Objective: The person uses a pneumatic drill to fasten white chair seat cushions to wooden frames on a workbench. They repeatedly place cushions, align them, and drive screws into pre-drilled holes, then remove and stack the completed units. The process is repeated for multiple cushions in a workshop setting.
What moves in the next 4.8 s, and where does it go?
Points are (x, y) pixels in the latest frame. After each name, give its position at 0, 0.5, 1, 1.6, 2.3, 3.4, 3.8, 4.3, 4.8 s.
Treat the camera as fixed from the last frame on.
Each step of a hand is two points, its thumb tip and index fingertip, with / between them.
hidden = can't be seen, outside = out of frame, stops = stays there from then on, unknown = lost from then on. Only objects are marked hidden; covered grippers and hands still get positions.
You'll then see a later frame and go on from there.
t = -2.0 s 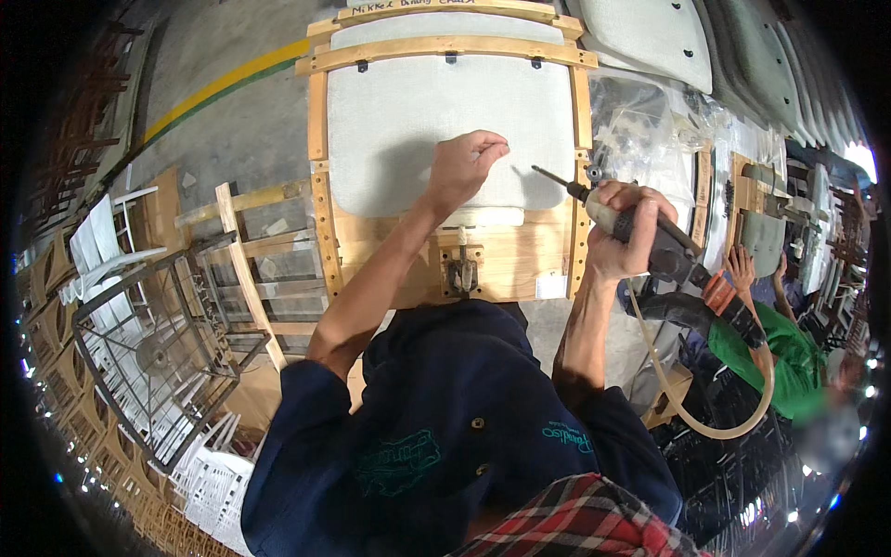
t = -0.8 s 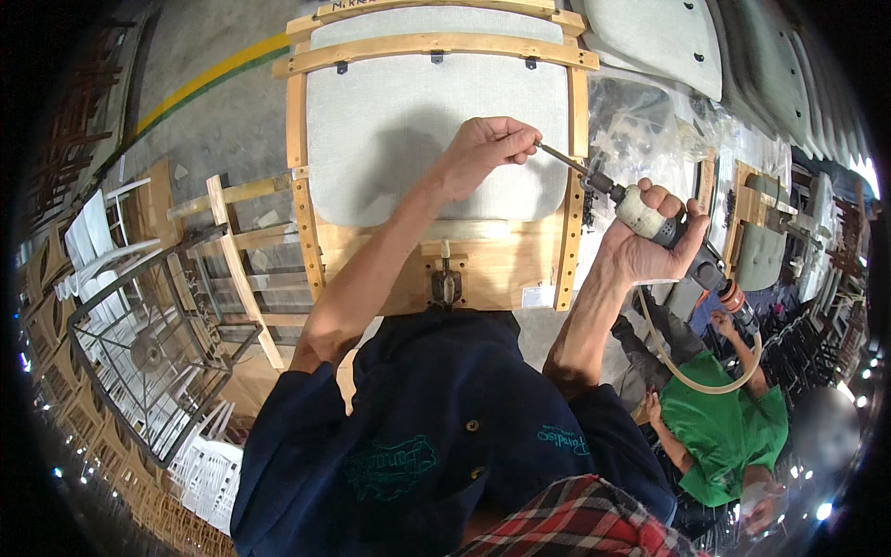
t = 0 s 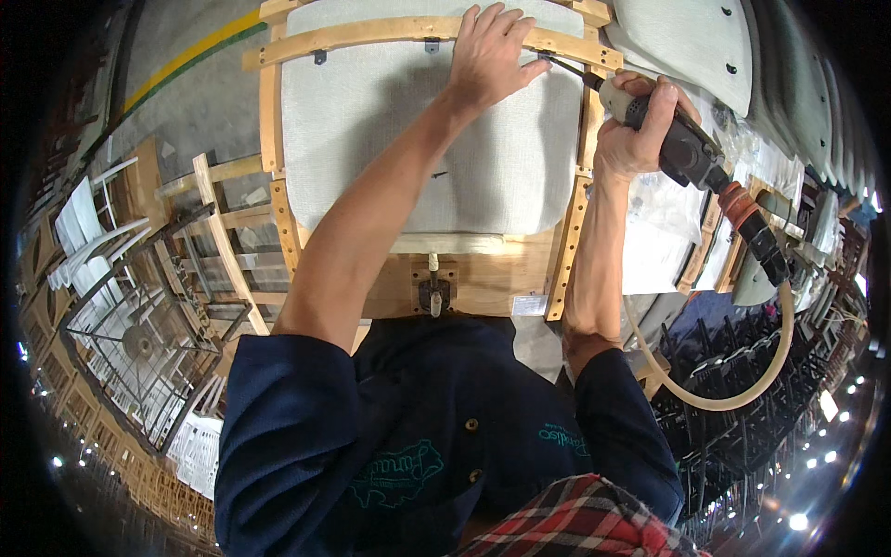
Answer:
pneumatic drill with hose: (675, 142) (662, 114) (686, 137) (676, 134) (654, 74) (655, 59) stops
right hand: (665, 92)/(667, 85) (633, 56)/(641, 55) (673, 87)/(673, 82) (656, 83)/(656, 79) (609, 29)/(604, 30) (599, 19)/(588, 26) (603, 19)/(598, 21) stops

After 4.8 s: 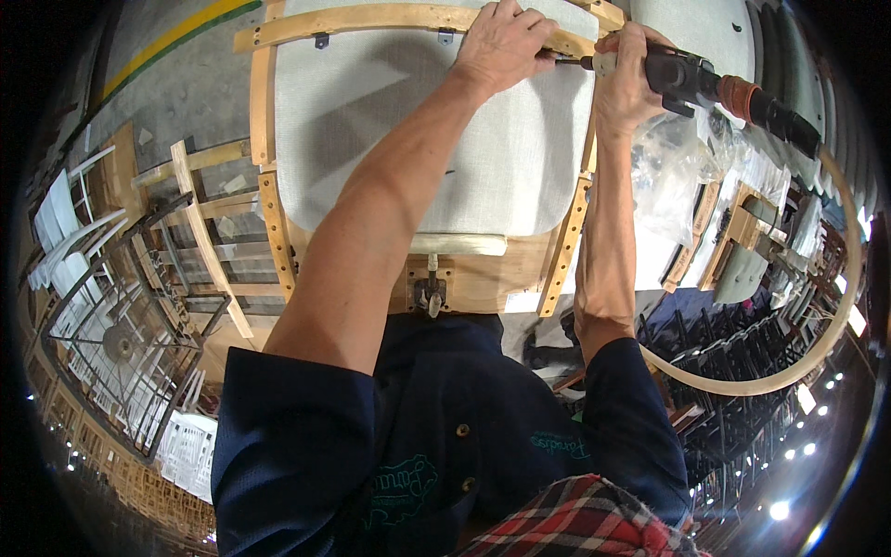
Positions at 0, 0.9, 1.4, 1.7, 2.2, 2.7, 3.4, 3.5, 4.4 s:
pneumatic drill with hose: (674, 77) (666, 70) (686, 220) (649, 364) (598, 430) (556, 371) (422, 30) (412, 25) outside
small dark screw: (450, 171) (450, 171) (444, 182) (439, 190) (430, 207) (404, 141) (241, 80) (241, 78) hidden
left hand: (551, 63)/(553, 27) (530, 65)/(529, 37) (457, 173)/(457, 157) (456, 162)/(464, 159) (419, 192)/(425, 187) (390, 136)/(394, 106) (345, 35)/(311, 7) (344, 34)/(312, 7) (348, 31)/(330, 3)
right hand: (626, 30)/(622, 29) (623, 25)/(622, 29) (679, 163)/(671, 157) (661, 333)/(658, 313) (604, 408)/(600, 384) (541, 331)/(518, 294) outside outside outside

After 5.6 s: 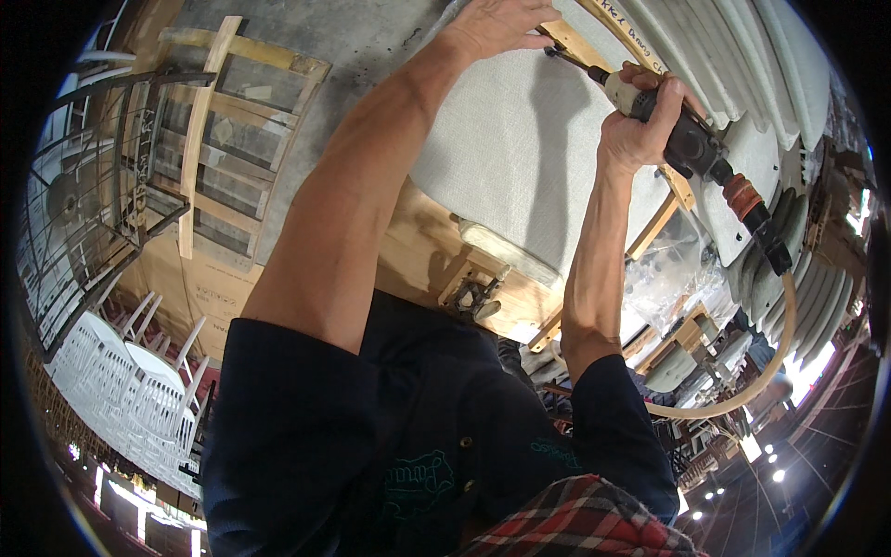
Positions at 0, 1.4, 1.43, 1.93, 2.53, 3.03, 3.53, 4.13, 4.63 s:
pneumatic drill with hose: (682, 136) (657, 86) (656, 84) (661, 59) (658, 58) (656, 57) (655, 57) (670, 86) (654, 407)
left hand: (547, 44)/(555, 16) (546, 45)/(557, 22) (546, 47)/(557, 23) (549, 41)/(557, 19) (549, 42)/(557, 19) (545, 38)/(554, 16) (546, 37)/(557, 18) (541, 44)/(553, 19) (520, 55)/(525, 30)
right hand: (670, 85)/(668, 80) (617, 34)/(613, 36) (615, 31)/(610, 35) (619, 17)/(609, 21) (615, 16)/(603, 27) (614, 16)/(603, 22) (610, 12)/(593, 27) (625, 35)/(631, 27) (649, 350)/(654, 340)

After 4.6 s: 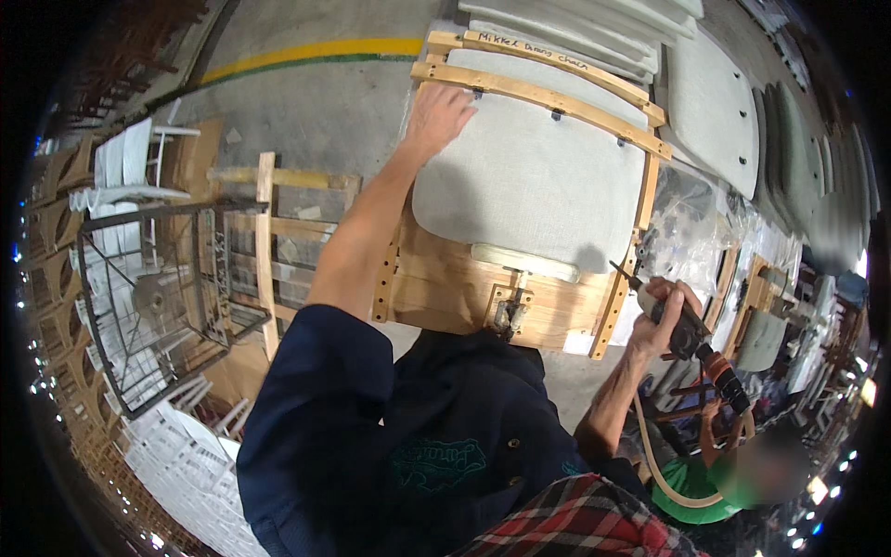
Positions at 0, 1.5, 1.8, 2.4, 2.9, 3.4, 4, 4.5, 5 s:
pneumatic drill with hose: (682, 329) (706, 315) (706, 292) (687, 276) stops
right hand: (674, 292)/(677, 281) (689, 255)/(688, 253) (682, 239)/(680, 238) (671, 247)/(674, 247) (521, 284)/(527, 273) (496, 283)/(509, 272) (549, 246)/(570, 230) (500, 286)/(513, 275) (504, 267)/(501, 274)

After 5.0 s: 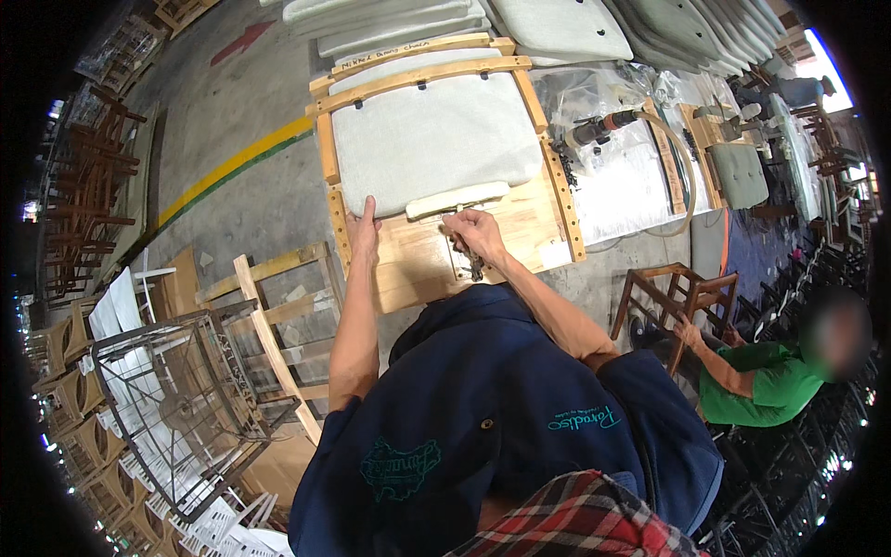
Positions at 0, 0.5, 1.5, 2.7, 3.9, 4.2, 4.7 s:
white seat cushion with three clips: (434, 136) (434, 136) (436, 140) (447, 191) (439, 178) (448, 179) (441, 176)
metal toggle clamp with padded bar: (466, 251) (469, 245) (475, 271) stops
left hand: (370, 196)/(359, 205) (372, 196)/(365, 205) (366, 184)/(343, 206) (377, 239)/(350, 247) (375, 139)/(360, 145) (367, 141)/(353, 143) (380, 141)/(373, 144)
right hand: (443, 218)/(446, 228) (442, 283)/(452, 287) (529, 158)/(534, 167) (543, 180)/(566, 170) (432, 128)/(459, 119) (428, 127)/(454, 121) (460, 126)/(484, 107)

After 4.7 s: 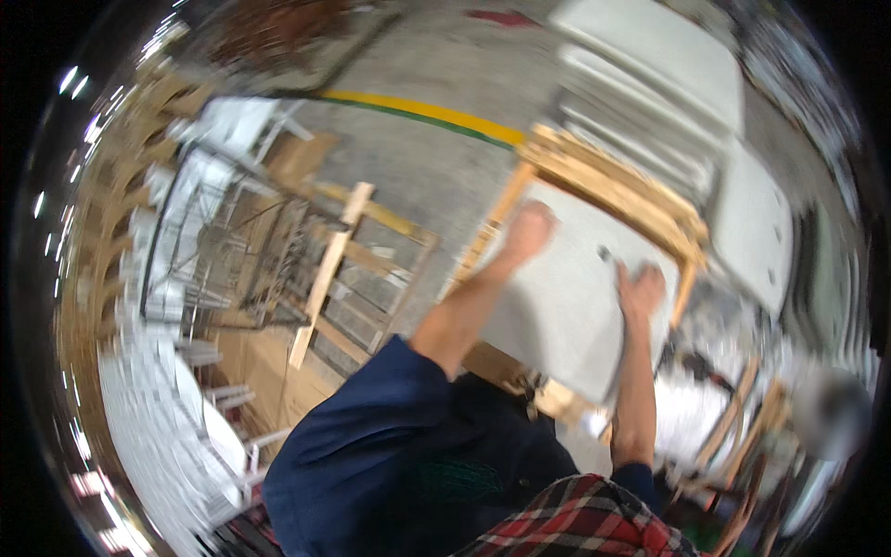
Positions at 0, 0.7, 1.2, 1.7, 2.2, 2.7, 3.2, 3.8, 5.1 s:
white seat cushion with three clips: (574, 290) (579, 289) (567, 302) (582, 310) (538, 408) (611, 503) (660, 507) (727, 463) hidden
left hand: (555, 222)/(548, 218) (566, 248)/(549, 219) (512, 277)/(504, 272) (449, 269)/(460, 257) (342, 306)/(375, 250) (494, 466)/(533, 370) (637, 526)/(612, 469) (739, 416)/(709, 366) unknown
right hand: (620, 266)/(649, 265) (639, 284)/(667, 282) (646, 341)/(637, 337) (634, 420)/(665, 401) (583, 503)/(637, 466) outside/(649, 534) (633, 553)/(645, 524) (695, 537)/(707, 504) unknown

